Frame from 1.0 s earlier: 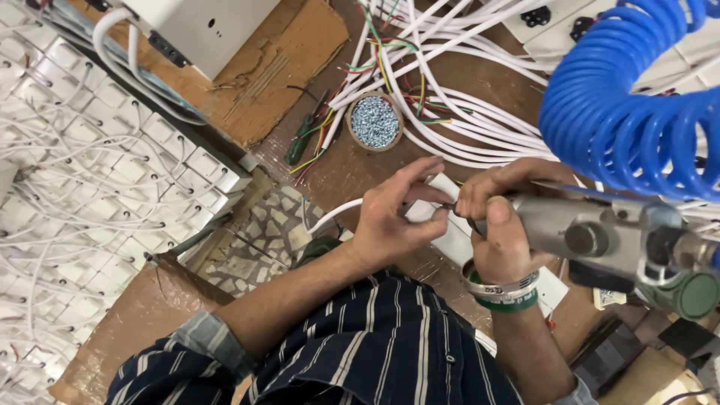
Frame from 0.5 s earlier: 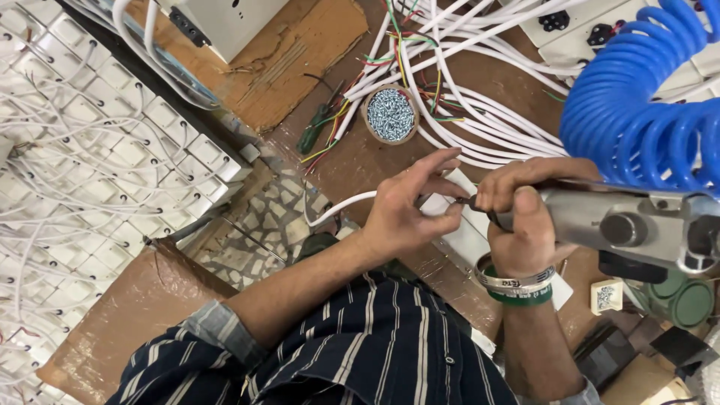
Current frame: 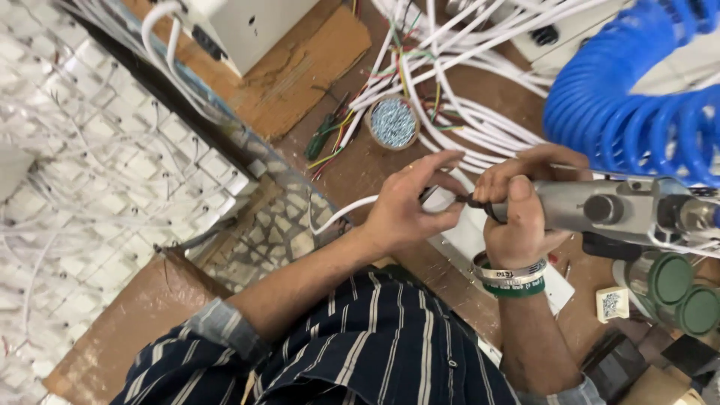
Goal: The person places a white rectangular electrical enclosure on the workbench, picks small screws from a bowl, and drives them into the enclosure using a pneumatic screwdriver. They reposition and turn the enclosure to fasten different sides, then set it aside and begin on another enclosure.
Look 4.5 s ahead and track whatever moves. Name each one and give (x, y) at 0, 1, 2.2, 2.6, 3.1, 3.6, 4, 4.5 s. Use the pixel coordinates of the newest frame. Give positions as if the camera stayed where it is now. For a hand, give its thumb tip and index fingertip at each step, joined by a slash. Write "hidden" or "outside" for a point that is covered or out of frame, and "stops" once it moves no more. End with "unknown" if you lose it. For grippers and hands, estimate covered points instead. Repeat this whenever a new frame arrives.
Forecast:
silver pneumatic screwdriver: (591, 207) outside outside outside outside outside outside (708, 381)
small metal screw: hidden hidden (582, 342) (578, 340) (587, 356) hidden hidden hidden
left hand: (457, 209)/(460, 149) (537, 258)/(543, 260) (571, 338)/(573, 333) (568, 338)/(570, 333) (577, 352)/(588, 342) (579, 332)/(627, 305) (575, 318)/(633, 285) (577, 318)/(630, 282)
right hand: (527, 175)/(546, 147) outside outside outside outside (717, 386)/outside (689, 343)/(680, 315) (664, 340)/(659, 315)

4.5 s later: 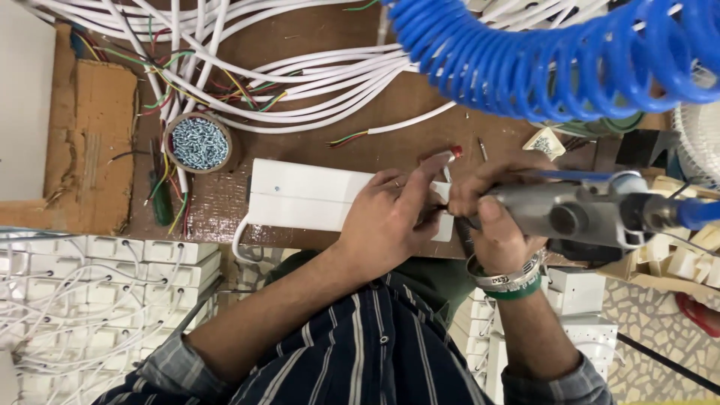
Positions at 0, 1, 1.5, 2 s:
silver pneumatic screwdriver: (554, 213) (547, 221) (532, 212) (566, 189)
left hand: (435, 218)/(441, 153) (433, 222)/(440, 151) (429, 225)/(442, 160) (328, 211)/(305, 172)
right hand: (480, 206)/(489, 165) (475, 208)/(485, 185) (460, 202)/(466, 189) (528, 191)/(545, 186)

